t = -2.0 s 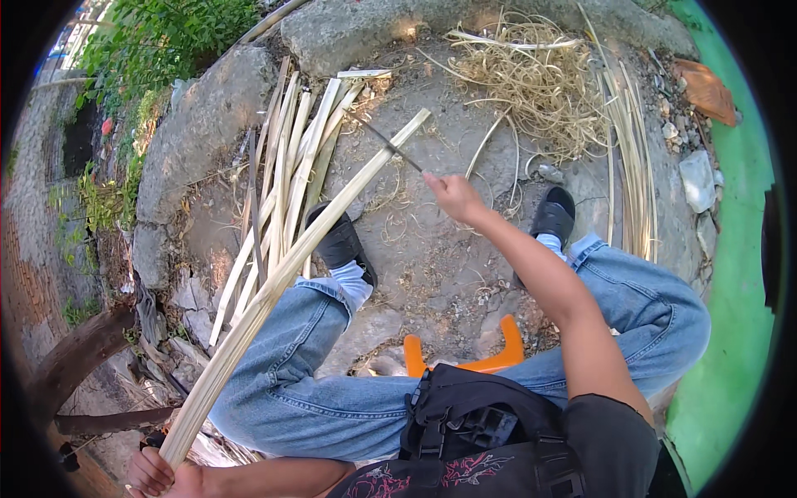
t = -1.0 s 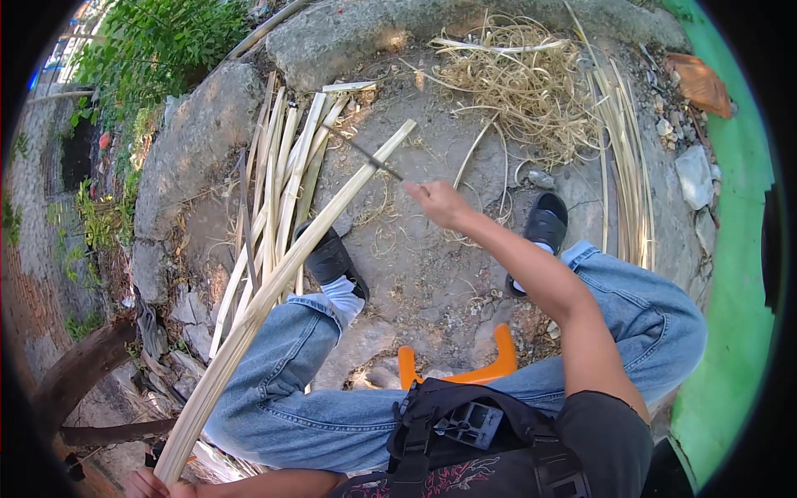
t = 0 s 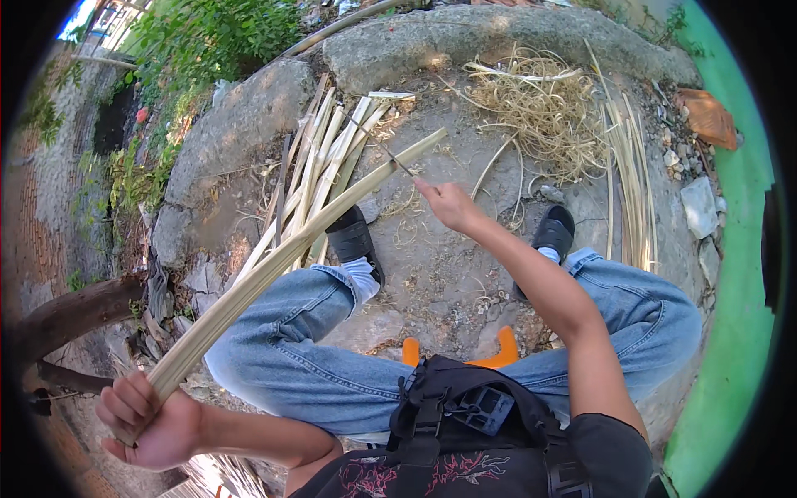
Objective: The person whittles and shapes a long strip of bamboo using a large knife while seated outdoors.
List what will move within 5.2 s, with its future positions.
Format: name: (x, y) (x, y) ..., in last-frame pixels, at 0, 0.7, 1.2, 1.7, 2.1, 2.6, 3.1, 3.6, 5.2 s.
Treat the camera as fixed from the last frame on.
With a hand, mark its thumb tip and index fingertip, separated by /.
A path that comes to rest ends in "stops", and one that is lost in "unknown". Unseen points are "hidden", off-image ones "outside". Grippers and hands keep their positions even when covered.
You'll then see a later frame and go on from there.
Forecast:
long flat bamboo strip: (281, 259) (289, 403) (326, 390) (316, 367) (300, 374) (136, 449) (527, 127) (614, 218) (512, 193)
large long-bladed knife: (392, 157) (354, 247) (415, 255) (401, 258) (475, 197) (373, 183) (645, 106) (720, 237) (665, 221)
left hand: (110, 433)/(131, 432) outside/(201, 476) outside/(250, 496) outside/(235, 483) (165, 487)/(200, 485) unknown
right hand: (416, 179)/(440, 209) (412, 304)/(440, 318) (436, 307)/(450, 325) (429, 291)/(449, 312) (483, 230)/(491, 267) (421, 297)/(453, 269) (521, 181)/(530, 188) (672, 179)/(670, 212) (644, 176)/(638, 180)

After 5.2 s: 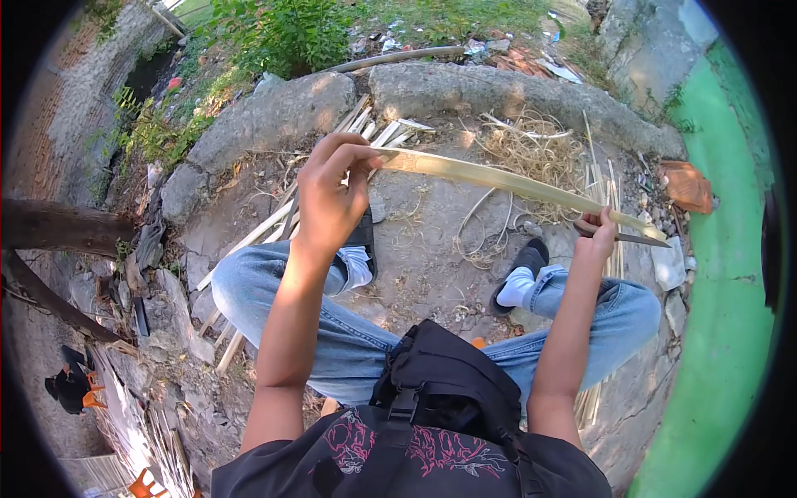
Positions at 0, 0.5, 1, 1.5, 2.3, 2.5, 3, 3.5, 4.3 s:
long flat bamboo strip: (504, 181) (502, 173) (415, 177) (289, 216) (349, 213) (346, 221) (337, 234) (329, 233) (333, 237)
large long-bladed knife: (625, 237) (621, 240) (571, 203) (447, 213) (443, 225) (391, 223) (434, 227) (392, 223) (374, 219)
left hand: (376, 154)/(378, 148) (286, 120)/(290, 117) (303, 156)/(311, 132) (104, 249)/(163, 238) (128, 209)/(190, 211) (116, 219)/(172, 225) (93, 242)/(172, 238) (101, 203)/(166, 214) (100, 232)/(173, 236)
right hand: (608, 201)/(603, 205) (603, 204)/(599, 207) (531, 189)/(532, 199) (458, 237)/(467, 265) (458, 242)/(460, 274) (445, 256)/(450, 292) (453, 257)/(457, 292) (434, 262)/(437, 296) (428, 257)/(439, 296)

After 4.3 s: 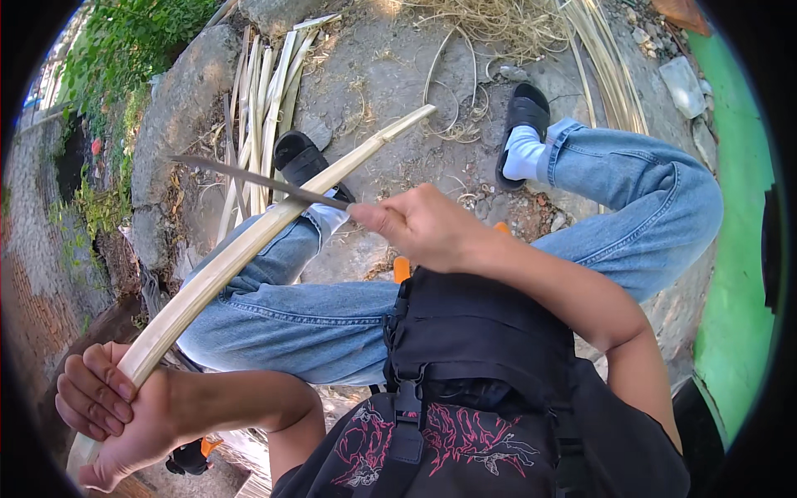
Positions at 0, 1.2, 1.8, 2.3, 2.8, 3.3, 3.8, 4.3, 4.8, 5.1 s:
long flat bamboo strip: (234, 258) (230, 263) (240, 258) (236, 254) (239, 245) (243, 248) (246, 249) (231, 248) (222, 242) (227, 269)
large long-bladed knife: (280, 187) (306, 166) (263, 207) (317, 180) (398, 134) (409, 136) (408, 137) (379, 128) (348, 129) (270, 195)
right hand: (371, 199)/(417, 228) (371, 201)/(419, 235) (374, 205)/(416, 238) (384, 209)/(425, 240) (409, 174)/(441, 208) (408, 162)/(436, 203) (415, 162)/(446, 202) (407, 158)/(433, 197) (385, 169)/(417, 203) (339, 212)/(381, 229)

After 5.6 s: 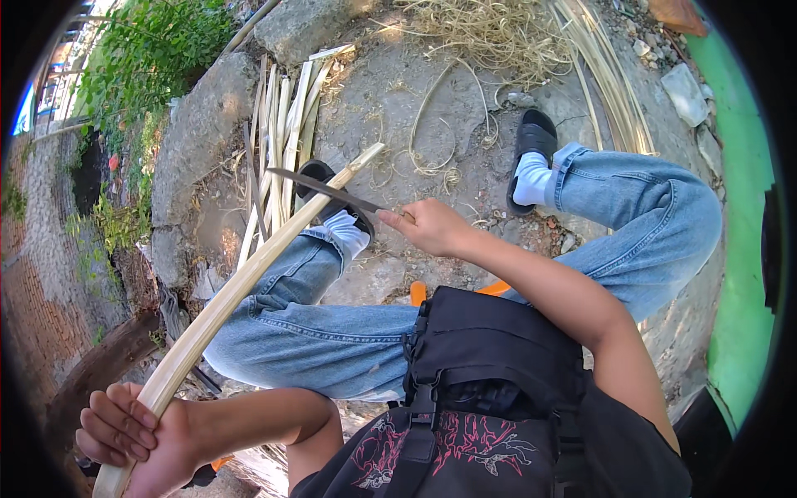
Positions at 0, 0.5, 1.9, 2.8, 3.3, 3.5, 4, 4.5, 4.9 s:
long flat bamboo strip: (230, 299) (227, 285) (234, 268) (230, 257) (225, 263) (229, 266) (230, 269) (239, 273) (240, 266)
large long-bladed knife: (336, 194) (372, 172) (381, 161) (410, 157) (354, 170) (280, 203) (370, 159) (381, 164) (375, 155)
right hand: (381, 212)/(419, 232) (393, 201)/(423, 226) (398, 182)/(421, 212) (415, 176)/(434, 204) (373, 186)/(403, 211) (354, 202)/(387, 225) (390, 178)/(413, 206) (395, 175)/(422, 202) (389, 174)/(412, 201)

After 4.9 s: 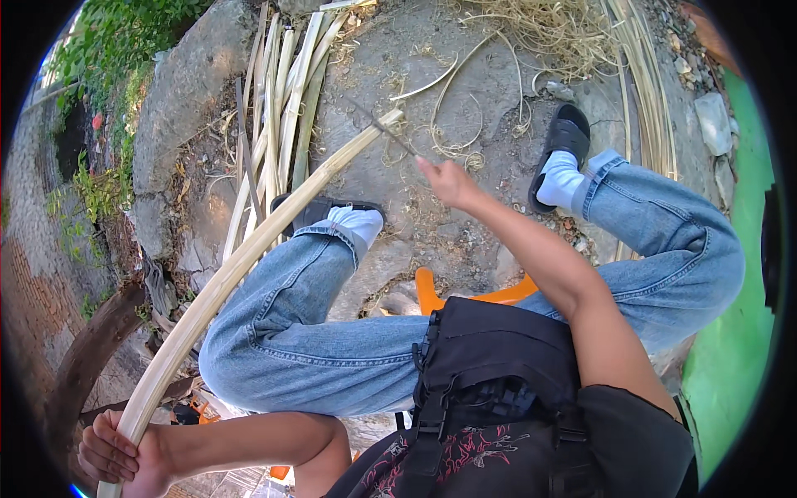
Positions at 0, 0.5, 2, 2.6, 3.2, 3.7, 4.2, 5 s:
long flat bamboo strip: (232, 273) (220, 277) (221, 271) (224, 275) (220, 270) (217, 279) (208, 295) (202, 291)
large long-bladed knife: (390, 134) (393, 138) (327, 169) (413, 144) (362, 153) (363, 152) (399, 144) (303, 186)
right hand: (405, 159)/(428, 191) (411, 162)/(435, 189) (391, 185)/(415, 207) (430, 167)/(449, 192) (403, 180)/(424, 203) (390, 175)/(416, 209) (412, 164)/(434, 201) (363, 208)/(398, 234)

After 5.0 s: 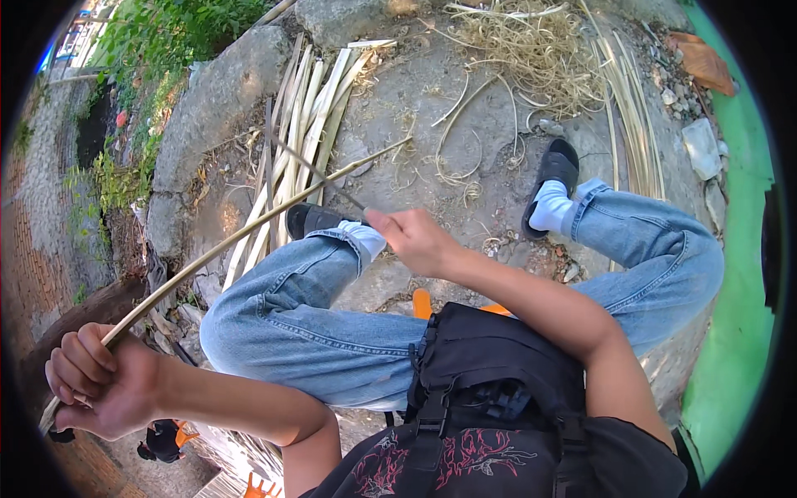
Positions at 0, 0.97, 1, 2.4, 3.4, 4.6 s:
long flat bamboo strip: (230, 240) (233, 259) (234, 259) (241, 250) stops
large long-bladed knife: (330, 183) (308, 185) (296, 195) (426, 172) (419, 168) (394, 166)
left hand: (56, 421)/(80, 395) (71, 404)/(98, 402) (73, 410)/(99, 404) (63, 368)/(85, 382) (71, 344)/(92, 359) (73, 387)/(89, 354)
right hand: (380, 206)/(407, 238) (363, 210)/(390, 240) (364, 212)/(392, 240) (436, 189)/(453, 221) (431, 197)/(446, 221) (418, 197)/(432, 226)

